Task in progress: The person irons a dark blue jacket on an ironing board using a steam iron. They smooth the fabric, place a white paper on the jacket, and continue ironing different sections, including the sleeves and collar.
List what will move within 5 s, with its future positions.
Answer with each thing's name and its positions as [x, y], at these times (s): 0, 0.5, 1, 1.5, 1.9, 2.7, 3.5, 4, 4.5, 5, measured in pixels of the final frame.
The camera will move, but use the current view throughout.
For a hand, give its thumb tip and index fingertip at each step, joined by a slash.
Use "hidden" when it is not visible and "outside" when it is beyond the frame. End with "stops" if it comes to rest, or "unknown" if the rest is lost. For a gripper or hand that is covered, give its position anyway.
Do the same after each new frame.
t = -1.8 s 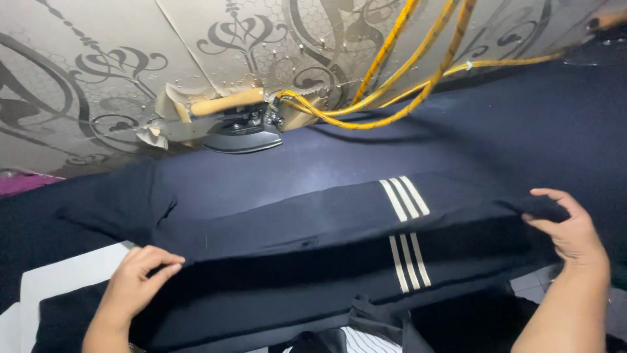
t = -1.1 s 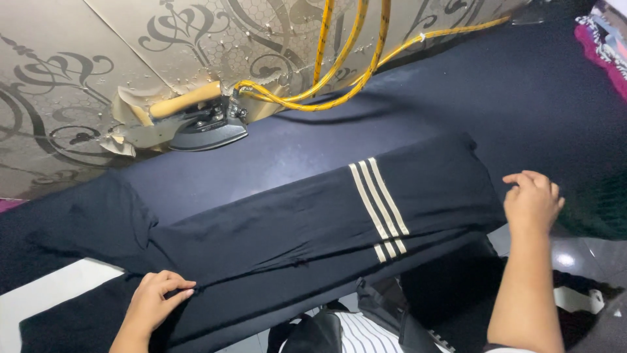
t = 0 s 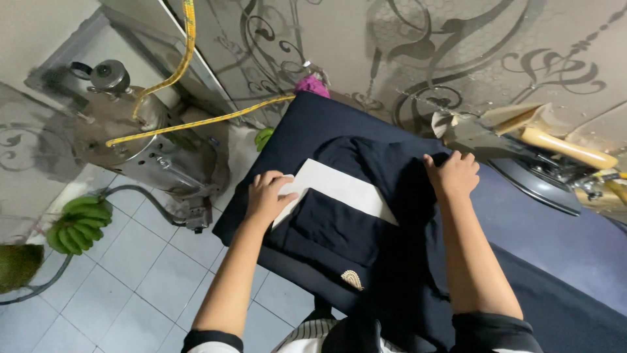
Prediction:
dark blue garment with cream stripes: [460, 260] [435, 265] [471, 285] [450, 274] [501, 304] [481, 293] [456, 284] [491, 300] stops
white folding board: [338, 188] [338, 188] [338, 188] [338, 188] [338, 188] [301, 186] [303, 182] [295, 190] stops
left hand: [296, 196]/[291, 180] [310, 186]/[302, 169] [315, 163]/[308, 162] [310, 163]/[313, 149] [331, 176]/[331, 188] [295, 187]/[292, 180] [306, 209]/[302, 197] [333, 167]/[323, 151] [483, 340]/[491, 329] outside
right hand: [425, 159]/[454, 160] [434, 165]/[454, 162] [388, 178]/[405, 178] [309, 260]/[313, 249] [422, 159]/[434, 146] [365, 229]/[379, 207] [323, 225]/[323, 217] [357, 241]/[355, 227] [498, 350]/[513, 331] outside

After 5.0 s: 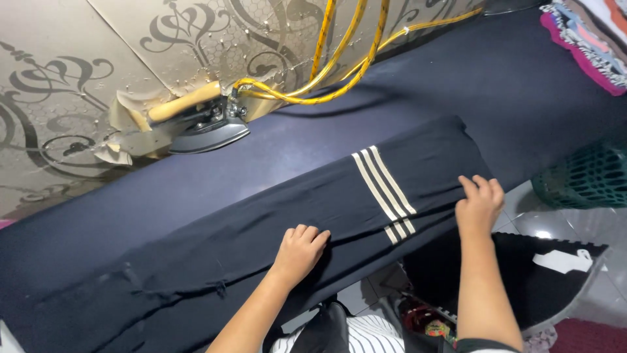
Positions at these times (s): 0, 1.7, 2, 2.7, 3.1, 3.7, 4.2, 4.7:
dark blue garment with cream stripes: [274, 230] hidden [273, 243] [208, 275] [220, 270] [231, 269] [264, 231] [290, 201]
white folding board: [7, 338] [7, 338] [7, 338] [7, 338] [7, 338] [7, 338] [69, 325] [122, 314]
left hand: [321, 243]/[326, 234] [387, 270]/[389, 241] [322, 263]/[323, 244] [221, 283]/[206, 267] [211, 286]/[182, 270] [229, 255]/[203, 237] [314, 255]/[304, 228] [317, 261]/[297, 234]

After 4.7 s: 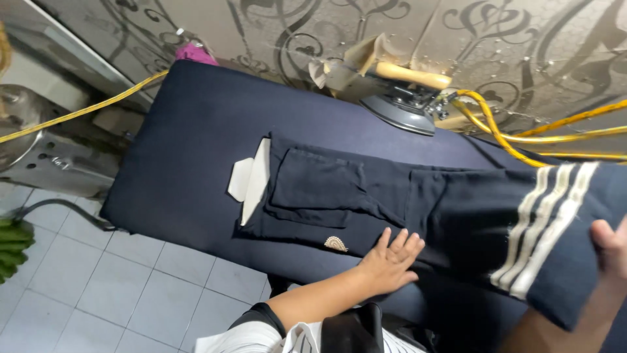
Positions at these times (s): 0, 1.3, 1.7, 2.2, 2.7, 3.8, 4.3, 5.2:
dark blue garment with cream stripes: [421, 211] [339, 199] [423, 204] [437, 188] [398, 215] stops
white folding board: [251, 180] [262, 180] [278, 187] [266, 191] stops
steam iron with wooden handle: [405, 101] [405, 101] [405, 101] [405, 101] [405, 101] [411, 103] [452, 96] [465, 168]
left hand: [417, 278]/[422, 244] [267, 169]/[258, 167] [229, 168]/[212, 158] [385, 129]/[409, 144] [370, 153]/[364, 153] [378, 130]/[368, 125] [378, 133]/[368, 132] [370, 133]/[362, 135]
right hand: [591, 210]/[613, 184] [399, 191]/[402, 193] [483, 186]/[484, 179] [415, 246]/[391, 225] [422, 240]/[420, 231] [416, 82]/[423, 71] [460, 85]/[479, 54] [487, 158]/[495, 162]

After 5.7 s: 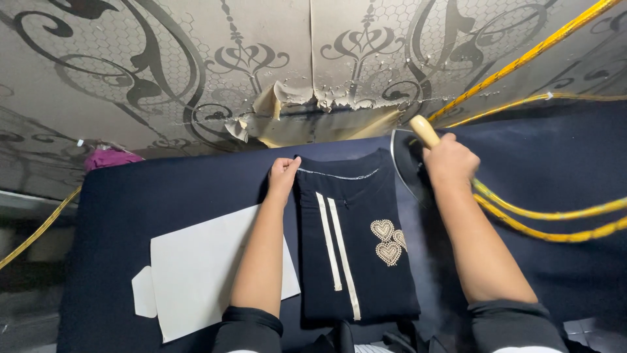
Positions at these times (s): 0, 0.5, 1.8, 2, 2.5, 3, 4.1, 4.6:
steam iron with wooden handle: [423, 162] [450, 195] [336, 283] [326, 313] [396, 274] [390, 229] [423, 157] [431, 168]
left hand: [299, 159]/[294, 162] [279, 231]/[262, 209] [251, 249]/[247, 236] [259, 249]/[253, 234] [331, 279]/[316, 251] [302, 198]/[284, 180] [293, 206]/[276, 197] [315, 237]/[296, 234]
right hand: [422, 149]/[449, 149] [454, 187]/[472, 185] [342, 286]/[352, 269] [335, 311]/[344, 298] [402, 268]/[411, 270] [389, 223]/[405, 225] [414, 158]/[441, 137] [421, 172]/[437, 169]

